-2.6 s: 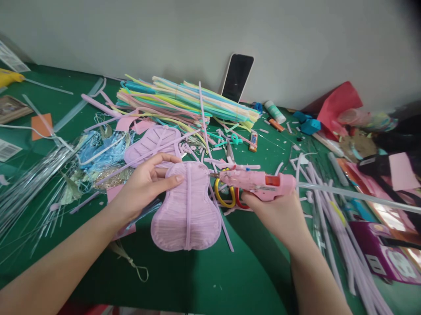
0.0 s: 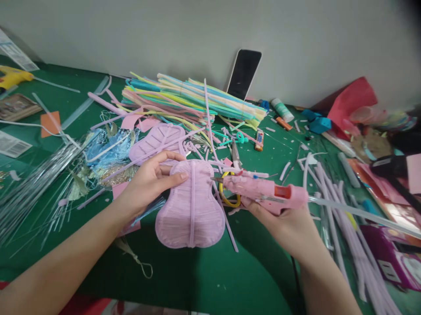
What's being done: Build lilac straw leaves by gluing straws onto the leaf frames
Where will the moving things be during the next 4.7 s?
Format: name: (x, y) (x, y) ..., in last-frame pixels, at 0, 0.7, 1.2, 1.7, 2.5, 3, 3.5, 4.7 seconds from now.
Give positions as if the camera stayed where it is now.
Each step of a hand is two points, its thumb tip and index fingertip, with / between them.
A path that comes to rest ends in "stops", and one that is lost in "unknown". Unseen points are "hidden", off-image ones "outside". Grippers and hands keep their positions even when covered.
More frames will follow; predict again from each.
pink hot glue gun: (266, 192) (265, 194) (265, 194) (262, 196) (260, 198) stops

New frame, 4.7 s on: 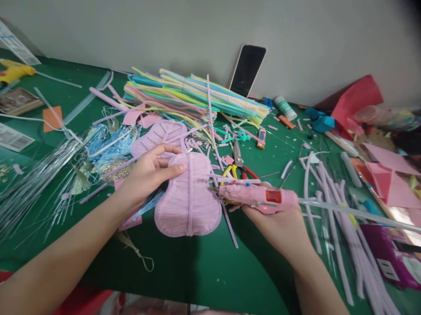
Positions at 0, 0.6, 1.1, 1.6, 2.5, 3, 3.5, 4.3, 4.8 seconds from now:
lilac gourd-shaped leaf frame: (189, 196) (188, 194) (187, 193) (186, 191) (184, 189) (182, 185) stops
left hand: (190, 166)/(184, 155) (187, 165)/(181, 154) (186, 164)/(181, 153) (184, 163)/(179, 151) (183, 161)/(178, 150) (179, 158)/(173, 146) (181, 157)/(174, 147) (179, 156)/(172, 145) (179, 154)/(171, 144)

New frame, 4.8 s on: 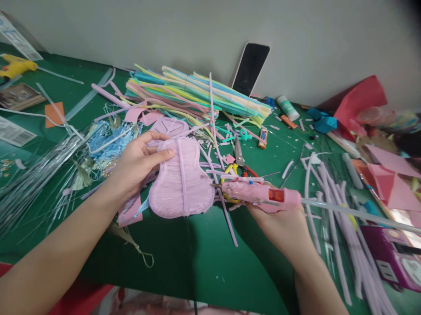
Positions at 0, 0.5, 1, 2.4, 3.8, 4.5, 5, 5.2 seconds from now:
pink hot glue gun: (262, 194) (261, 195) (262, 195) (261, 198) (258, 201) (255, 203) (252, 204) (251, 206)
left hand: (180, 152)/(173, 142) (176, 151)/(169, 140) (174, 150)/(168, 138) stops
right hand: (245, 198)/(236, 191) (247, 197)/(236, 191) (244, 197)/(236, 190) (242, 199)/(235, 195) (241, 204)/(229, 203) (240, 205)/(225, 202) (241, 206)/(229, 207) (237, 207)/(229, 209)

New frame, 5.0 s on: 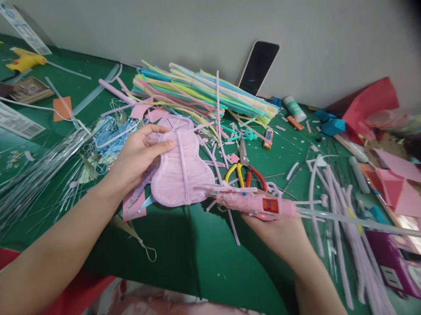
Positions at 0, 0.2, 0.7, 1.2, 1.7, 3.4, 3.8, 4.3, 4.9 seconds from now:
pink hot glue gun: (257, 204) (255, 205) (262, 203) (245, 207) (247, 207) hidden (250, 205) (247, 208) (245, 207)
right hand: (245, 205)/(233, 206) (241, 205)/(232, 208) (241, 204)/(234, 202) (232, 204)/(237, 212) (234, 204)/(230, 206) unknown

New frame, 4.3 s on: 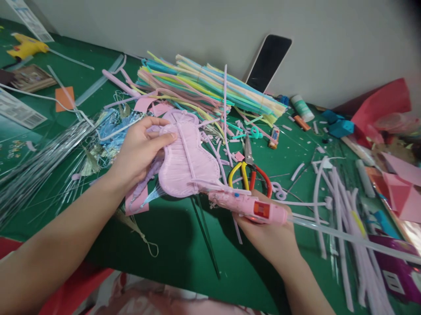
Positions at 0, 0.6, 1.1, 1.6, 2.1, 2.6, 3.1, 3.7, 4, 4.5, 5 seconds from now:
lilac gourd-shaped leaf frame: (187, 161) (188, 161) (188, 160) (187, 161) (186, 160) (187, 161) (186, 162) (180, 163) (186, 170) (194, 188) hidden
pink hot glue gun: (251, 207) (249, 206) (249, 207) (251, 205) (257, 203) (264, 200) (305, 171) (299, 176) stops
long lilac pipe-cleaner straw: (233, 214) (233, 214) (233, 214) (233, 214) (233, 214) (233, 214) (233, 214) (233, 214) (225, 186) hidden (247, 133)
left hand: (177, 137)/(171, 125) (177, 137)/(171, 125) (179, 137)/(173, 125) (178, 136)/(171, 125) (177, 137)/(170, 125) (178, 137)/(172, 126) (180, 137)/(172, 125) (172, 136)/(170, 125) (177, 141)/(176, 131) (186, 145)/(188, 137) unknown
right hand: (236, 205)/(240, 211) (236, 205)/(242, 215) (235, 205)/(237, 211) (237, 203)/(235, 208) (243, 201)/(236, 203) (249, 199)/(246, 201) (280, 177)/(277, 176) (236, 158)/(239, 162) (209, 143)/(210, 147) (232, 131)/(232, 136) (230, 145)/(227, 149)

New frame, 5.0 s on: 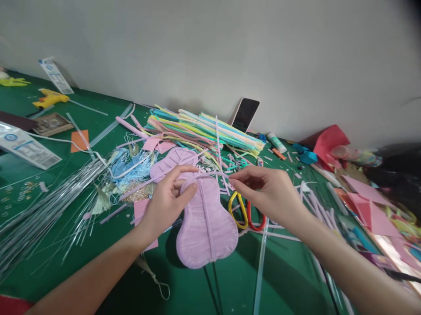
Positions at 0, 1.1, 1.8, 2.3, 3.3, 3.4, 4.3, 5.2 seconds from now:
lilac gourd-shaped leaf frame: hidden (205, 224) (201, 219) (201, 218) (199, 217) (199, 217) (200, 216) (199, 232)
long lilac pipe-cleaner straw: (247, 181) (233, 186) (233, 188) (221, 191) (216, 192) (215, 192) (215, 195) (228, 219)
right hand: (231, 181)/(229, 184) (227, 186)/(217, 185) (235, 191)/(224, 178) (228, 200)/(217, 193) (223, 206)/(210, 193) (225, 208)/(210, 193) (223, 207)/(210, 204) (241, 225)/(225, 221)

